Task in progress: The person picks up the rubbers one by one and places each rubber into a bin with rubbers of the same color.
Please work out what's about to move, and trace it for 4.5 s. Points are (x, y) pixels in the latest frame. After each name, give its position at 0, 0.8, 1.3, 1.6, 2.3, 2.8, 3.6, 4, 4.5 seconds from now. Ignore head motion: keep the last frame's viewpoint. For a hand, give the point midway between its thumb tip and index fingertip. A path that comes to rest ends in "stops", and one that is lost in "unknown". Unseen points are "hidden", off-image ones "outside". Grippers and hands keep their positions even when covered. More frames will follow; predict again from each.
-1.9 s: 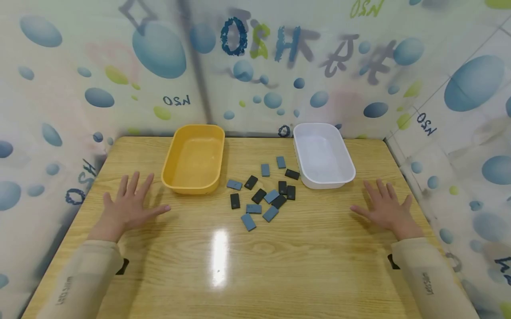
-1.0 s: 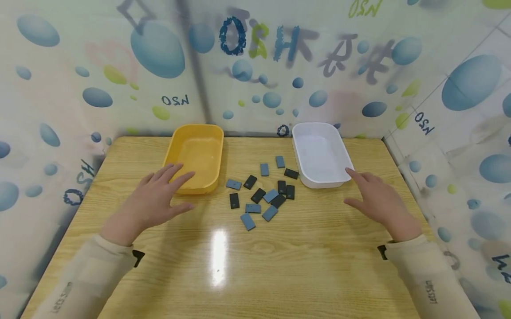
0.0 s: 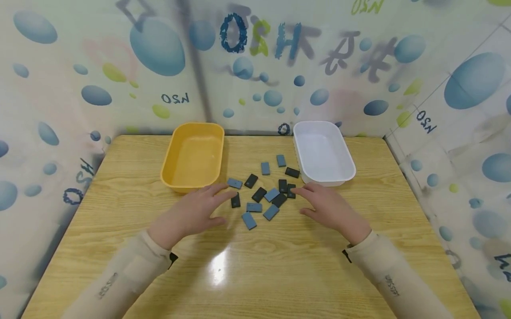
blue rubber: (271, 213) (271, 213) (271, 213) (271, 213) (270, 214) (270, 214) (273, 214) (279, 209) (286, 203)
left hand: (227, 209) (236, 213) (236, 213) (236, 214) (237, 215) (235, 215) (237, 214) (240, 214) (245, 214)
right hand: (292, 202) (272, 215) (267, 215) (266, 216) (264, 215) (264, 214) (269, 214) (274, 210) (281, 204)

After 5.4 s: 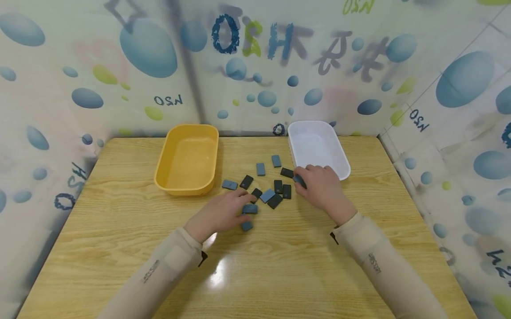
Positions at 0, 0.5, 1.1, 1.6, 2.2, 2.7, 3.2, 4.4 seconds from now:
blue rubber: (299, 180) (307, 163) (305, 166) (304, 167) (304, 170) stops
left hand: (250, 210) (252, 209) (250, 209) (250, 211) (245, 210) (236, 205) (233, 205) (231, 199)
right hand: (292, 180) (301, 163) (300, 169) (301, 171) (300, 170) (307, 168) (294, 175) (278, 200)

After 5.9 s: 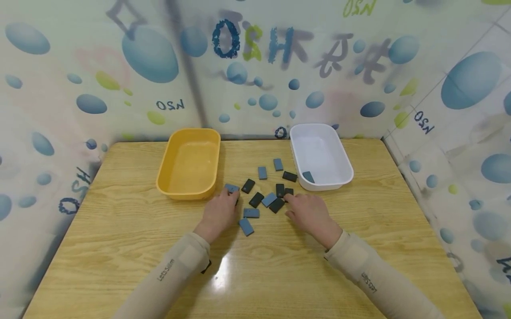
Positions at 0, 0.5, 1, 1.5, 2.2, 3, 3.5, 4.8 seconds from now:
black rubber: (236, 202) (239, 200) (241, 196) (237, 190) (219, 177) (191, 174) (188, 176) hidden
left hand: (232, 202) (235, 202) (239, 196) (236, 188) (219, 176) (188, 175) (184, 177) (176, 179)

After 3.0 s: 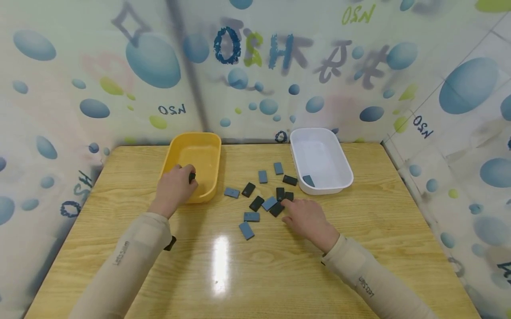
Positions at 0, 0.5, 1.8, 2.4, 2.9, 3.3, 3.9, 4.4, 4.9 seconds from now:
black rubber: (192, 177) (189, 179) hidden hidden (178, 187) stops
left hand: (189, 178) (185, 181) (177, 182) (181, 177) (206, 176) (226, 194) (235, 204) (231, 207) (227, 206)
right hand: (278, 212) (278, 213) (278, 213) (278, 214) (278, 215) (279, 215) (278, 217) (261, 223) (243, 231)

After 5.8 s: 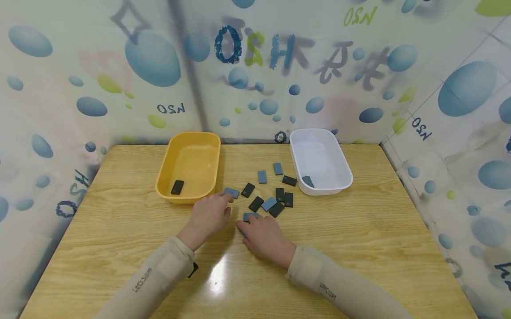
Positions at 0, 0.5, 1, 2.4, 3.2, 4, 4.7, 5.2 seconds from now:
blue rubber: (243, 233) (242, 233) (245, 230) (263, 212) (282, 200) (309, 178) (316, 172) (316, 176)
left hand: (226, 206) (227, 205) (227, 205) (232, 209) stops
right hand: (237, 233) (236, 231) (241, 229) (259, 213) (276, 199) (302, 176) (310, 172) (310, 177)

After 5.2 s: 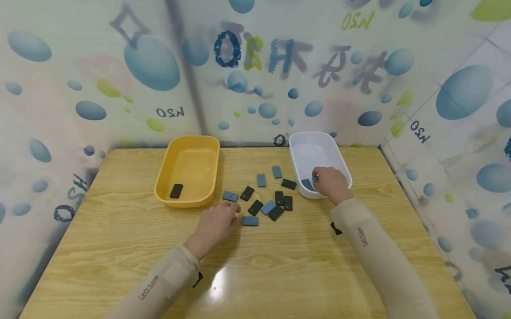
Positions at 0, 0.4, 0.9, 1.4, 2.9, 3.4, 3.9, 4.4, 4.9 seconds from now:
right hand: (309, 180) (310, 181) (310, 182) (310, 181) (278, 199) (263, 213) (252, 217) (243, 219) (242, 222)

